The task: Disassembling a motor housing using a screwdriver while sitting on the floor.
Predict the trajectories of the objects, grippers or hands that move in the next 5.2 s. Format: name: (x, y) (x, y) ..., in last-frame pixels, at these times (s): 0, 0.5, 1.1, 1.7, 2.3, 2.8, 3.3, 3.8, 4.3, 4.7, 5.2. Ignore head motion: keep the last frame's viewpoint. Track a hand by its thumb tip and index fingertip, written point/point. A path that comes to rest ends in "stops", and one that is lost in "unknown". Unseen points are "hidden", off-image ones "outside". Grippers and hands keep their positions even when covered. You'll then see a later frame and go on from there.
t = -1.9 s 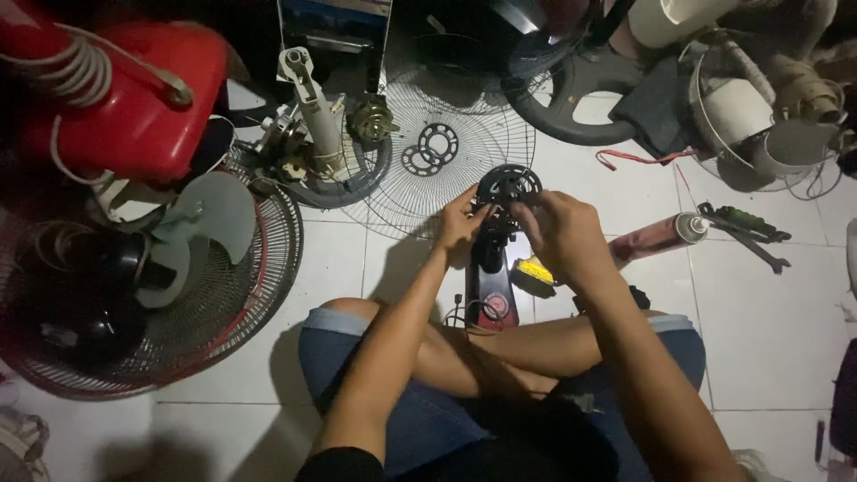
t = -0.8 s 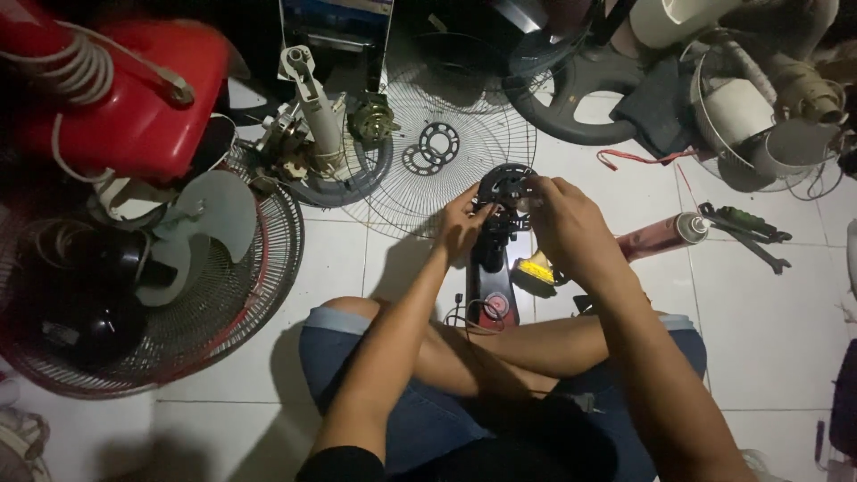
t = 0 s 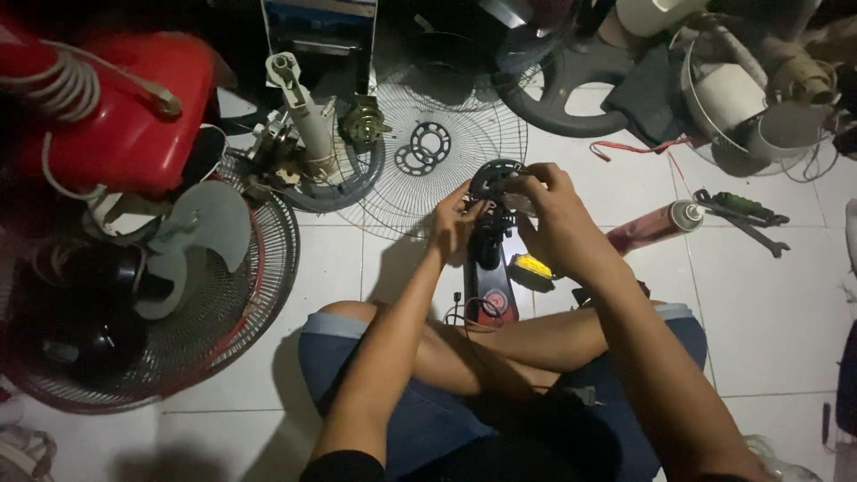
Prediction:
black round plastic motor cover: (499, 185) (501, 182) (514, 203) (518, 209) (518, 215) stops
screwdriver with clear and orange handle: (514, 201) (526, 202) (613, 222) (590, 250) (568, 242) stops
left hand: (487, 195)/(482, 171) (482, 205)/(470, 175) (489, 219)/(475, 188) (494, 223)/(485, 194) (493, 231)/(484, 200) stops
right hand: (520, 215)/(508, 182) (524, 214)/(520, 182) (632, 247)/(674, 217) (590, 258)/(632, 243) (571, 248)/(607, 233) (573, 250)/(605, 234) (567, 250)/(587, 236) (552, 254)/(571, 237) (571, 256)/(597, 242) (569, 249)/(590, 237) (571, 252)/(598, 239)

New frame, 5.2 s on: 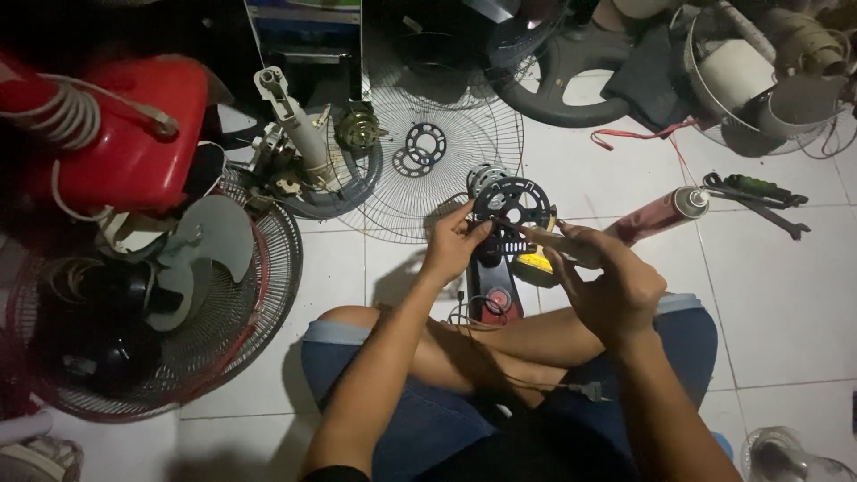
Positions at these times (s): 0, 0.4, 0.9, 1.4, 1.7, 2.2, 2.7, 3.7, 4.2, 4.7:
black round plastic motor cover: (512, 212) (512, 212) (510, 209) (511, 210) (508, 207) (510, 210) (522, 234) (547, 173) (560, 172) (560, 172)
screwdriver with clear and orange handle: (545, 238) (544, 239) (542, 236) (567, 236) (607, 241) (677, 237) (609, 224) (604, 158) stops
silver fan motor on black and red stand: (490, 252) (490, 251) (488, 249) (489, 250) (490, 248) (494, 245) (494, 246) (497, 218) stops
left hand: (487, 226)/(478, 201) (488, 228)/(479, 199) (485, 227)/(476, 198) (486, 226)/(477, 200) (484, 223)/(470, 196) (487, 219)/(474, 196) (499, 240)/(493, 214) (483, 201)/(479, 194) (480, 204)/(464, 189) (481, 203)/(465, 189)
right hand: (555, 247)/(580, 232) (553, 251)/(572, 232) (553, 245)/(572, 228) (572, 242)/(603, 234) (638, 246)/(680, 243) (666, 276)/(664, 278) (561, 249)/(579, 257) (573, 179)/(582, 178) (571, 182)/(585, 185) (575, 178)/(586, 185)

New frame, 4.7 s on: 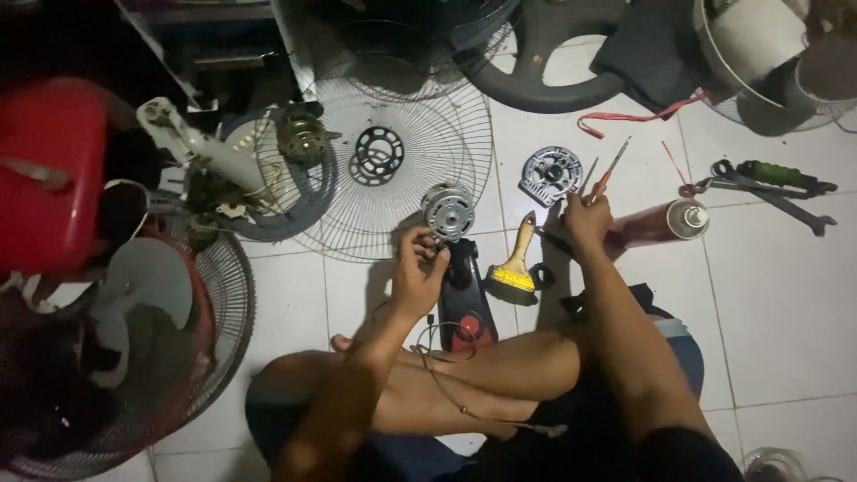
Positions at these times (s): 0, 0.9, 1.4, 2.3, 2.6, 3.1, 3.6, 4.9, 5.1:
screwdriver with clear and orange handle: (603, 181) (581, 262) (569, 270) (548, 280) stops
silver fan motor on black and red stand: (459, 266) (461, 282) (462, 279) (450, 287) (450, 285) (457, 283) (450, 282) (461, 274) (459, 275)
left hand: (446, 251)/(427, 231) (483, 270)/(445, 239) (453, 266)/(453, 252) (434, 254)/(417, 219) (423, 244)/(412, 228) (402, 236)/(395, 230) (441, 245)/(446, 237) (463, 254)/(451, 244) (462, 253)/(454, 248)
right hand: (568, 196)/(582, 201) (584, 275)/(595, 267) (572, 285)/(579, 288) (548, 283)/(565, 283) (544, 286)/(560, 279) (481, 250)/(482, 239) (467, 265)/(472, 252) (483, 229)/(484, 242) (486, 225)/(482, 243)

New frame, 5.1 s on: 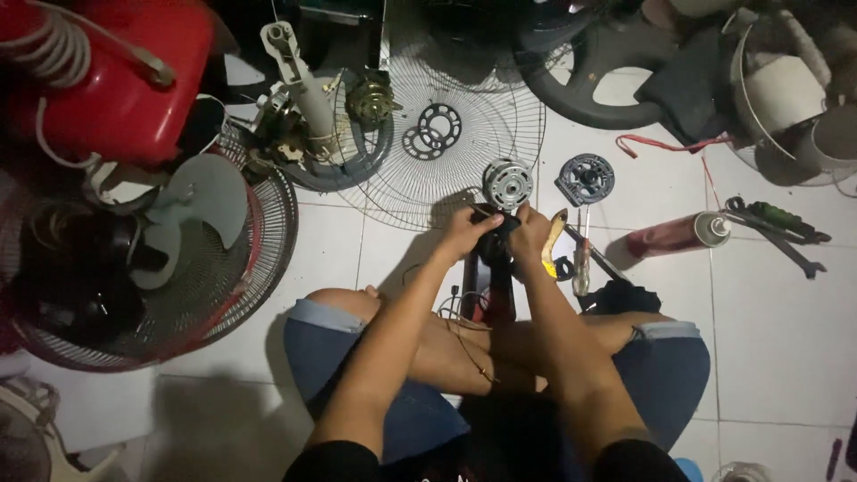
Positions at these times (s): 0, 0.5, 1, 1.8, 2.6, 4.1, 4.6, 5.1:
left hand: (502, 221)/(492, 219) (505, 221)/(492, 218) (503, 219)/(490, 220) (502, 223)/(495, 219) (508, 224)/(500, 221) (498, 207)/(497, 200) (501, 207)/(498, 203) (499, 207)/(491, 205)
right hand: (525, 203)/(515, 222) (527, 207)/(517, 225) (516, 228)/(518, 230) (523, 232)/(519, 224) (530, 222)/(524, 217) (520, 239)/(522, 224) (523, 225)/(524, 220) (519, 228)/(514, 233)

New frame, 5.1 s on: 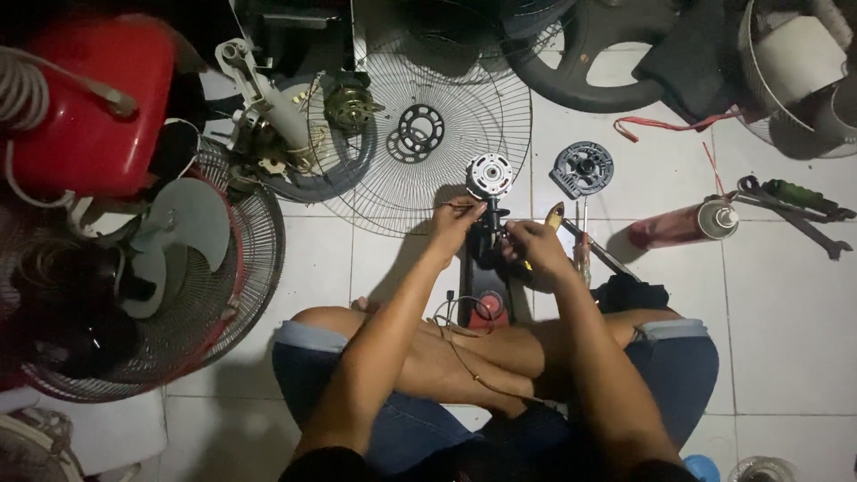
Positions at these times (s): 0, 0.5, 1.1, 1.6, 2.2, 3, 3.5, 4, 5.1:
right hand: (505, 228)/(502, 232) (511, 231)/(513, 218) (510, 233)/(512, 232) (512, 221)/(514, 215) (508, 233)/(513, 223) (515, 226)/(515, 232) (517, 236)/(516, 220) (514, 231)/(518, 221) (509, 236)/(509, 237)

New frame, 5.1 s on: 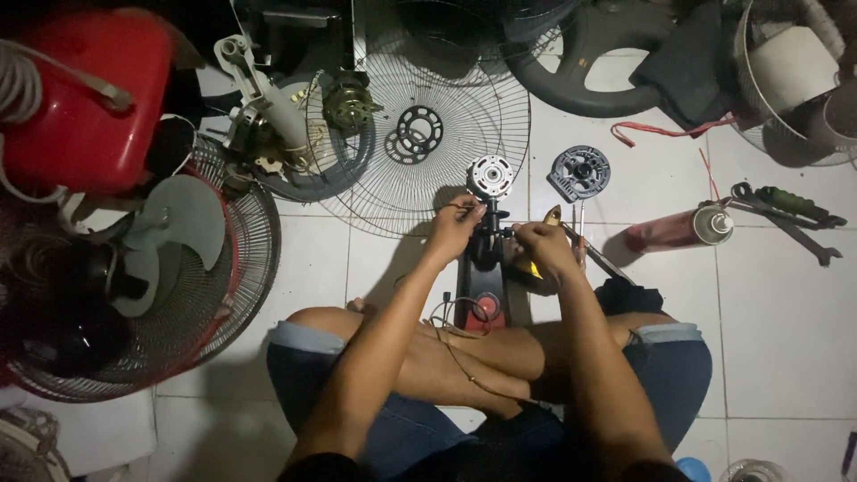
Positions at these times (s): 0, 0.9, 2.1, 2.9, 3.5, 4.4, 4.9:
right hand: (510, 236)/(509, 238) (522, 222)/(518, 222) (525, 221)/(525, 232) (511, 233)/(511, 239) (530, 237)/(523, 235) (520, 235)/(518, 237) (516, 236)/(519, 228)

